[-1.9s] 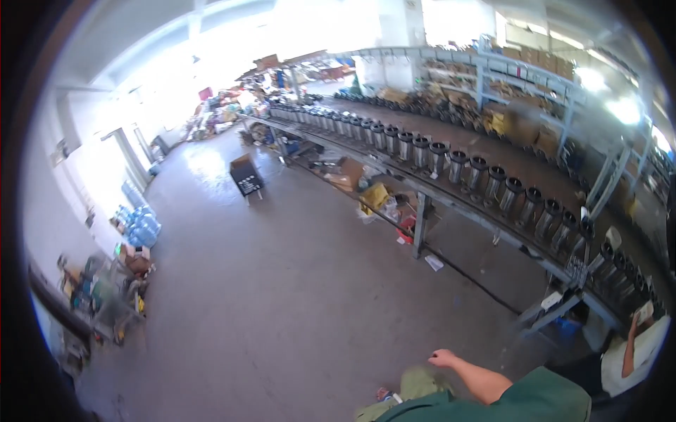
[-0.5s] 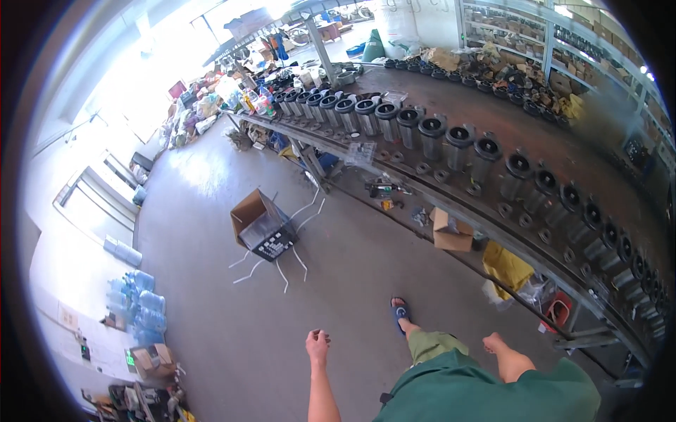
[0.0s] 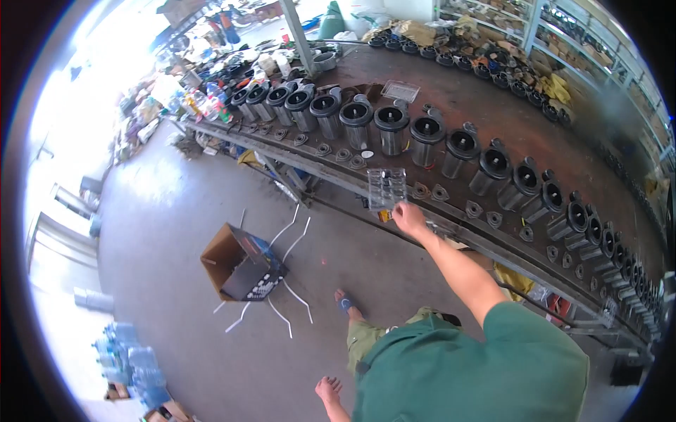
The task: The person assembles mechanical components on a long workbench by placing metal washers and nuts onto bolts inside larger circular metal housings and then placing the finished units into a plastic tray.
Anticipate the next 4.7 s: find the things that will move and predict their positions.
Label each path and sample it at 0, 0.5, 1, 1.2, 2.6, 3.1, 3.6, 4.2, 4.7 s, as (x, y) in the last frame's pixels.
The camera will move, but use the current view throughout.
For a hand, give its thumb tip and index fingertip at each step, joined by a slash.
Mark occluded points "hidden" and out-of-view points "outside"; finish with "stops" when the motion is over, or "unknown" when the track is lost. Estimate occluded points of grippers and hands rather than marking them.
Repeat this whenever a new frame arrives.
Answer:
left hand: (324, 377)/(328, 377) (257, 228)/(260, 231) (315, 169)/(318, 172) (320, 168)/(323, 171) (340, 161)/(343, 171) (328, 166)/(332, 170) (327, 164)/(331, 169) (329, 164)/(332, 170) (322, 154)/(328, 160)
right hand: (393, 210)/(398, 210) (392, 185)/(397, 180) (390, 190)/(396, 184) (391, 189)/(400, 184) (326, 165)/(336, 162) (356, 172)/(365, 172) (362, 175)/(372, 180) (362, 174)/(372, 181) (312, 164)/(322, 157)

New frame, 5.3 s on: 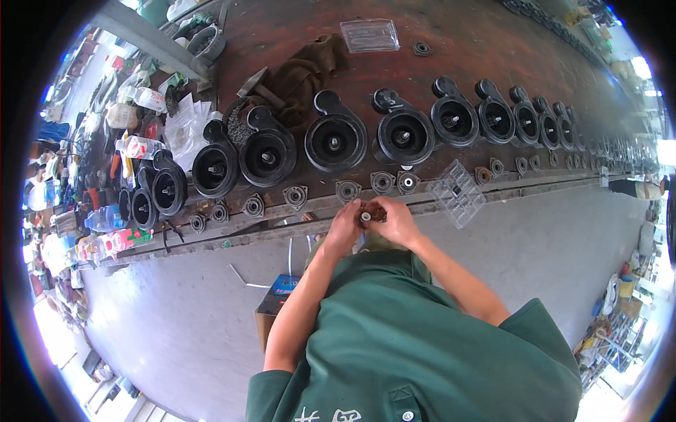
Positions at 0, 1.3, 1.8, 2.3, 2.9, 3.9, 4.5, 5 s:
small black and silver metal bushing: (365, 216) (384, 182) stops
small black and silver metal bushing: hidden hidden hidden hidden hidden (283, 217) (251, 225) (255, 205)
left hand: (356, 203)/(370, 205) (345, 222)/(352, 196) (345, 224)/(351, 199) (343, 207)/(349, 206) (300, 197)/(298, 200) (267, 202)/(281, 202) (248, 221)/(263, 215) (260, 227)/(262, 226)
right hand: (368, 223)/(368, 208) (387, 186)/(387, 178) (358, 223)/(354, 209) (353, 218)/(355, 211) (354, 195)/(354, 182) (313, 213)/(314, 199) (261, 222)/(262, 215) (265, 201)/(269, 199)

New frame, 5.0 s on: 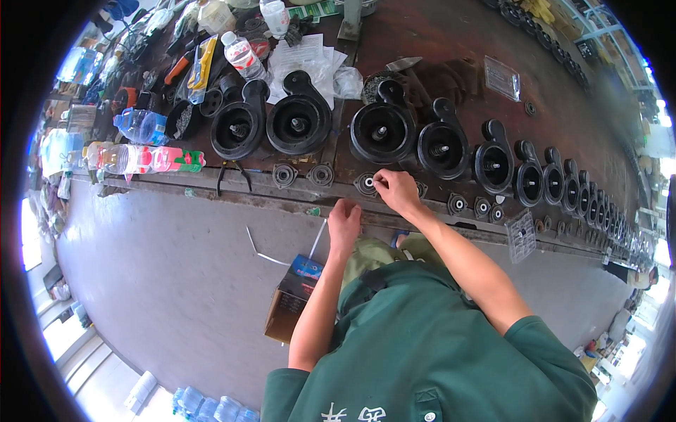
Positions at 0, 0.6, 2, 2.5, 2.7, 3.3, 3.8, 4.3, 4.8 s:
small black and silver metal bushing: hidden hidden hidden hidden hidden (350, 199) (305, 194) hidden hidden
small black and silver metal bushing: hidden hidden hidden hidden hidden (316, 216) (290, 194) (288, 188) (289, 175)
left hand: (357, 206)/(357, 205) (364, 187)/(355, 178) (504, 237)/(508, 227) (511, 223)/(517, 230) (497, 226)/(502, 226) (313, 215)/(319, 212) (283, 188)/(291, 187) (281, 184)/(290, 182) (267, 191)/(282, 193)
right hand: (374, 182)/(377, 181) (492, 214)/(494, 212) (518, 231)/(524, 230) (515, 240)/(523, 231) (501, 239)/(507, 229) (346, 206)/(352, 193) (303, 191)/(314, 181) (289, 186)/(296, 183) (293, 172)/(298, 168)

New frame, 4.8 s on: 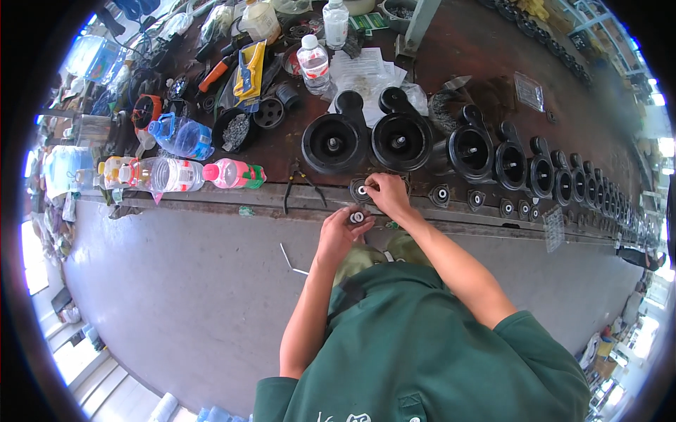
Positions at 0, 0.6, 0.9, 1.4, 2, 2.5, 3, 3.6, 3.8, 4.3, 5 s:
small black and silver metal bushing: hidden (464, 232) (528, 252) (573, 228) (570, 218) (570, 218) (570, 218) (566, 216) (566, 217) (569, 218) hidden
left hand: (346, 208)/(360, 208) (446, 231)/(457, 220) (515, 251)/(522, 241) (557, 237)/(556, 234) (557, 224)/(554, 224) (552, 217)/(549, 214) (552, 222)/(550, 214) (556, 224)/(555, 217) (553, 230)/(552, 223) (566, 236)/(566, 231) (601, 258)/(600, 256)
right hand: (366, 187)/(370, 183) (458, 240)/(462, 226) (525, 256)/(530, 247) (569, 228)/(571, 226) (574, 224)/(577, 222) (573, 221)/(575, 216) (565, 222)/(567, 215) (562, 220)/(564, 214) (561, 220)/(563, 214) (577, 241)/(577, 242) (601, 266)/(601, 265)

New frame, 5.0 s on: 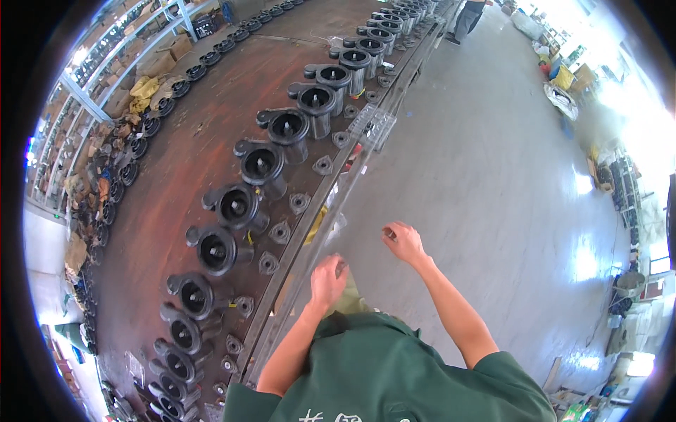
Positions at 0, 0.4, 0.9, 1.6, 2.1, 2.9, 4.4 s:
left hand: (347, 268)/(343, 265) (378, 183)/(374, 183) (382, 156)/(373, 157) (379, 155)/(371, 158) (382, 151)/(370, 157) (366, 138)/(372, 141) (329, 193)/(342, 190)
right hand: (385, 238)/(385, 231) (379, 146)/(373, 139) (373, 138)/(365, 137) (367, 139)/(359, 139) (370, 138)/(360, 133) (376, 129)/(366, 125) (344, 189)/(342, 189)

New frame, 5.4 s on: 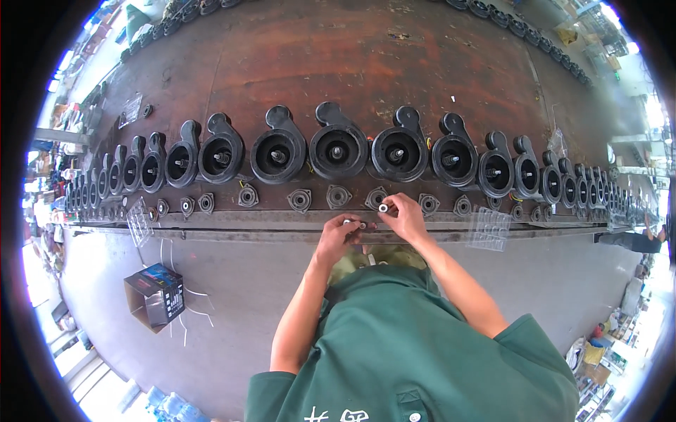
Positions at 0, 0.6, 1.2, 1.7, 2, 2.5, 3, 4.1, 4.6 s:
small black and silver metal bushing: (383, 208) (380, 200) (378, 204) hidden hidden hidden (370, 200) stops
small black and silver metal bushing: hidden hidden hidden (301, 222) (291, 221) (290, 217) (293, 224) (296, 200) (296, 200)
small black and silver metal bushing: hidden hidden hidden hidden hidden hidden hidden (271, 227) (261, 194)
left hand: (356, 222)/(358, 218) (346, 230)/(348, 226) (342, 226)/(343, 224) (300, 209)/(313, 217) (285, 207)/(302, 215) (283, 202)/(300, 211) (289, 213)/(303, 216) (263, 222)/(275, 217) (240, 218)/(250, 219)
right hand: (381, 214)/(385, 204) (380, 206)/(382, 196) (373, 214)/(375, 200) (348, 196)/(353, 194) (351, 196)/(356, 194) (346, 197)/(353, 189) (297, 228)/(299, 218) (273, 227)/(271, 218) (262, 194)/(267, 193)

